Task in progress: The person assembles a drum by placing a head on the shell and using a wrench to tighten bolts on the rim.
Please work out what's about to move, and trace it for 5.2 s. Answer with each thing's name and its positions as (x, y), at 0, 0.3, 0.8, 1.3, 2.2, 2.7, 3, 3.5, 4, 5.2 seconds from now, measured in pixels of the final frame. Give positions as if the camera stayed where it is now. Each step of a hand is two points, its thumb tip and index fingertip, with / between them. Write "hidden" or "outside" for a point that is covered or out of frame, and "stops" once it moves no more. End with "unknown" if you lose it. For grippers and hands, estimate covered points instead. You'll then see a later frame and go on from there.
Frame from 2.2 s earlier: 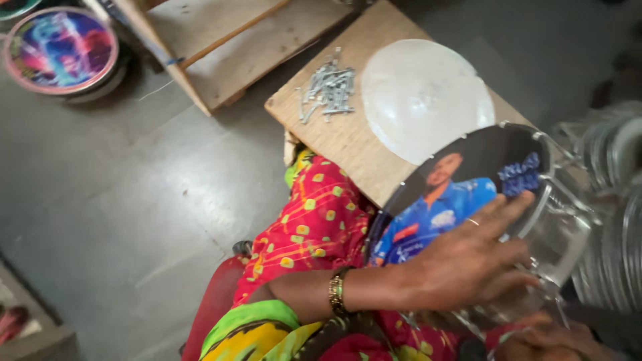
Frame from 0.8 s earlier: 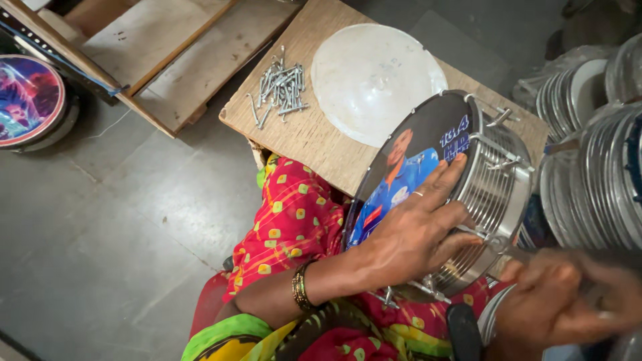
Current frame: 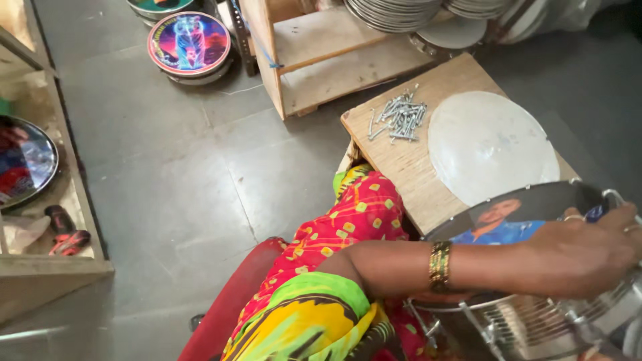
steel drum with cricketer picture head: (527, 271) (526, 279) (550, 261) (550, 256) (539, 251) (530, 265) (533, 257) (531, 249) (538, 256) (535, 251)
metal wrench: outside outside (626, 358) (631, 331) (597, 335) (636, 308) (573, 346) (600, 344) (614, 347) outside
left hand: (611, 266)/outside (554, 277)/(581, 255) (548, 261)/(564, 247) (521, 271)/(571, 243) (512, 276)/(527, 218) (512, 281)/(521, 227) stops
right hand: outside outside outside outside (601, 340)/(617, 326) outside outside/(584, 349) (599, 337)/(599, 333) (617, 351)/(625, 340) outside

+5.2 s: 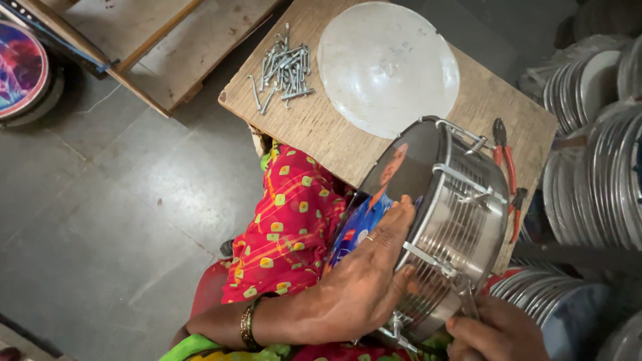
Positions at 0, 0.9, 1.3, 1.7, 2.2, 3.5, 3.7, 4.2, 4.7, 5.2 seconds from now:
steel drum with cricketer picture head: (419, 231) (415, 239) (409, 227) (407, 223) (412, 226) (421, 273) (411, 277) (411, 267) (413, 252) (408, 271)
metal wrench: (471, 311) (514, 289) (483, 302) (483, 306) (508, 234) (531, 291) (531, 295) (595, 265) (545, 223) (566, 206)
left hand: (407, 272)/(400, 206) (396, 277)/(388, 210) (397, 270)/(390, 204) (403, 269)/(395, 204) (405, 271)/(399, 208) (423, 270)/(408, 194) (457, 234)/(445, 162) (433, 232)/(436, 179) (432, 236)/(433, 175) (428, 243)/(433, 186)
right hand: (467, 327)/(464, 308) (551, 273)/(571, 245) (508, 321)/(501, 298) (500, 328)/(488, 315) (510, 229)/(513, 198) (521, 269)/(561, 247) (511, 275)/(550, 253) (619, 258)/outside (554, 203)/(590, 185) (578, 178)/(613, 154)

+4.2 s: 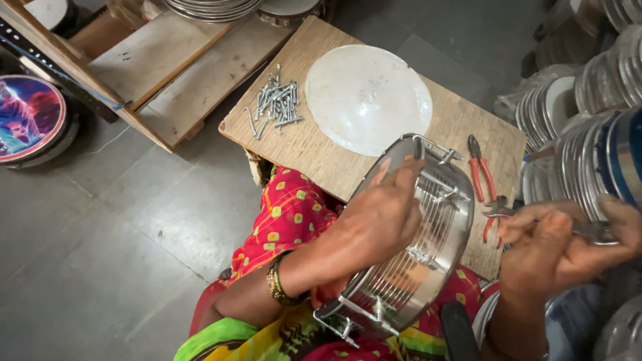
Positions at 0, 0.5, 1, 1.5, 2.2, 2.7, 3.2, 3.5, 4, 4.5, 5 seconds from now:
steel drum with cricketer picture head: (397, 236) (397, 218) (394, 235) (396, 217) (403, 230) (379, 226) (377, 221) (377, 224) (371, 229) (372, 219) (377, 216)
metal wrench: (547, 223) (503, 192) (518, 177) (501, 206) (505, 164) (512, 246) (489, 214) (460, 144) (443, 147) hidden hidden
left hand: (413, 204)/(412, 161) (411, 205)/(408, 154) (409, 211)/(409, 164) (409, 205)/(408, 156) (417, 204)/(417, 159) (363, 184)/(368, 166) (350, 184)/(358, 160) (357, 193)/(367, 170) (350, 201)/(363, 187) (363, 215)/(348, 197) (339, 196)/(347, 173)
right hand: (563, 214)/(609, 202) (508, 175)/(531, 156) (524, 153)/(545, 132) (501, 195)/(525, 186) (518, 142)/(526, 127) (534, 226)/(540, 214) (480, 202)/(480, 193) (437, 135)/(435, 127) (421, 131)/(420, 140) (434, 189)/(438, 190) (457, 183)/(462, 170)

